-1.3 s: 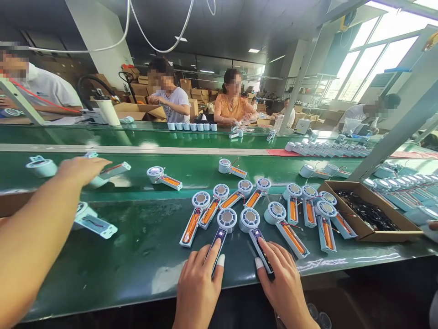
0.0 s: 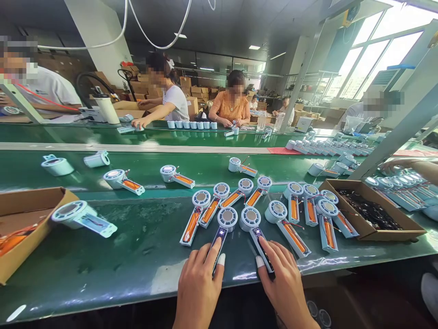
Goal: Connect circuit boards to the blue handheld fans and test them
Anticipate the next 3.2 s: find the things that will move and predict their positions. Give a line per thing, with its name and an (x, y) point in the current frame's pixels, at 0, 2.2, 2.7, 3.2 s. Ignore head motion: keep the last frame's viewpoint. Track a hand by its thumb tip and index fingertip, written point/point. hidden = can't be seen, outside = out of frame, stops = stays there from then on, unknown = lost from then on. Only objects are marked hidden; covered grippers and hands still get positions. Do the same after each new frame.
blue handheld fan with orange battery: (177, 176) (194, 175) (197, 165) (201, 151)
right hand: (264, 260)/(258, 238) (193, 181)/(195, 177) unknown

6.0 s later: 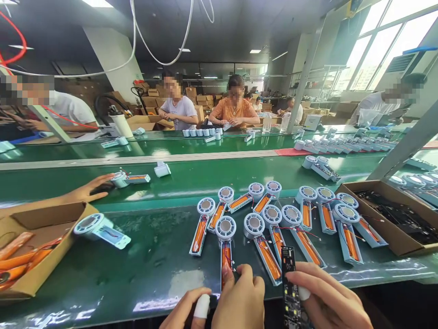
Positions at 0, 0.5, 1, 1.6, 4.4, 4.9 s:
blue handheld fan with orange battery: (226, 245) (226, 245) (225, 252) (223, 255) (233, 263) (235, 257)
black circuit board: (290, 286) (259, 305) (189, 296) (204, 257) hidden (219, 271)
right hand: (301, 287)/(286, 282) (275, 308)/(260, 299) (237, 275)/(227, 262) (237, 247)/(234, 244) (231, 267)/(223, 274) (232, 269)/(229, 281)

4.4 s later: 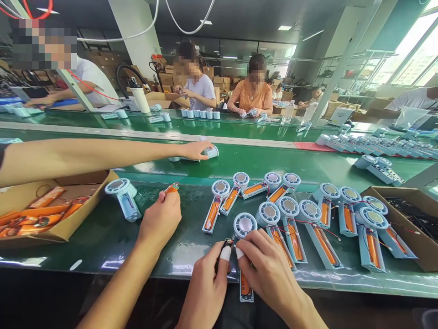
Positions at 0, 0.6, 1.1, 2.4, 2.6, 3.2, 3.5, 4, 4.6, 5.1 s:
black circuit board: hidden (231, 249) hidden (227, 247) (230, 246) (226, 248) (226, 253) (227, 253) (224, 264) (227, 255)
right hand: (244, 248)/(235, 253) (243, 250)/(239, 260) (242, 247)/(233, 250) (239, 248)/(232, 250) (240, 254)/(227, 256) (239, 258)/(229, 259) (241, 250)/(235, 252) (245, 247)/(238, 249) (247, 249)/(237, 251) (239, 250)/(228, 254)

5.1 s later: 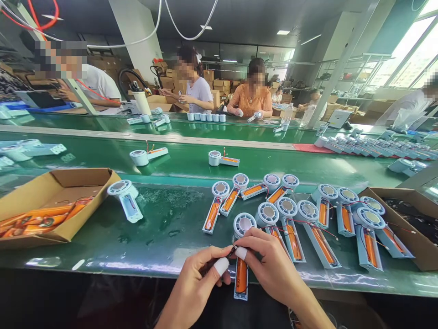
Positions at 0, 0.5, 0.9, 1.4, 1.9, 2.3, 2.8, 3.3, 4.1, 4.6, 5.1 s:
black circuit board: (227, 254) (219, 257) (218, 258) (221, 250) (226, 245) (228, 245) (229, 249) (256, 293) (271, 289) (272, 260) (261, 286)
left hand: (227, 258)/(235, 252) (216, 264)/(227, 241) (204, 277)/(232, 250) (216, 260)/(222, 237) (220, 261)/(228, 242) (221, 262)/(231, 244) (222, 259)/(233, 248) (225, 262)/(234, 241) (237, 251)/(242, 242) (241, 256)/(237, 236) (238, 253)/(238, 239)
right hand: (238, 249)/(228, 253) (246, 254)/(235, 254) (246, 240)/(243, 240) (245, 243)/(231, 241) (239, 241)/(229, 240) (243, 246)/(232, 252) (239, 248)/(229, 249) (239, 250)/(235, 249) (257, 248)/(253, 250) (260, 259)/(259, 242) (246, 293)/(260, 309)

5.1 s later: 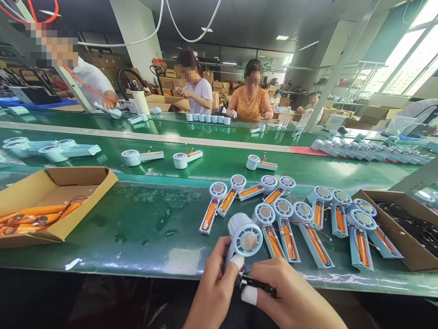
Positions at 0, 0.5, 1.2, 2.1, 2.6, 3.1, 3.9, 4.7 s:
blue handheld fan with orange battery: (241, 250) (247, 249) (244, 243) (236, 242) (234, 230) (231, 218) (229, 229) (229, 229)
blue handheld fan with orange battery: (270, 232) (270, 232) (270, 232) (270, 232) (270, 232) (270, 232) (266, 220) (261, 248)
black circuit board: (257, 285) (258, 270) (258, 268) (239, 262) (234, 242) (230, 225) (220, 244) (220, 244)
left hand: (235, 253)/(236, 240) (252, 259)/(248, 237) (238, 248)/(239, 237) (230, 245)/(229, 243) unknown
right hand: (242, 292)/(256, 308) (257, 255)/(259, 285) (258, 277)/(255, 250) (237, 288)/(238, 248) (340, 240)/(326, 240) (433, 222)/(429, 227) (275, 234)/(264, 236) (265, 248)/(253, 248)

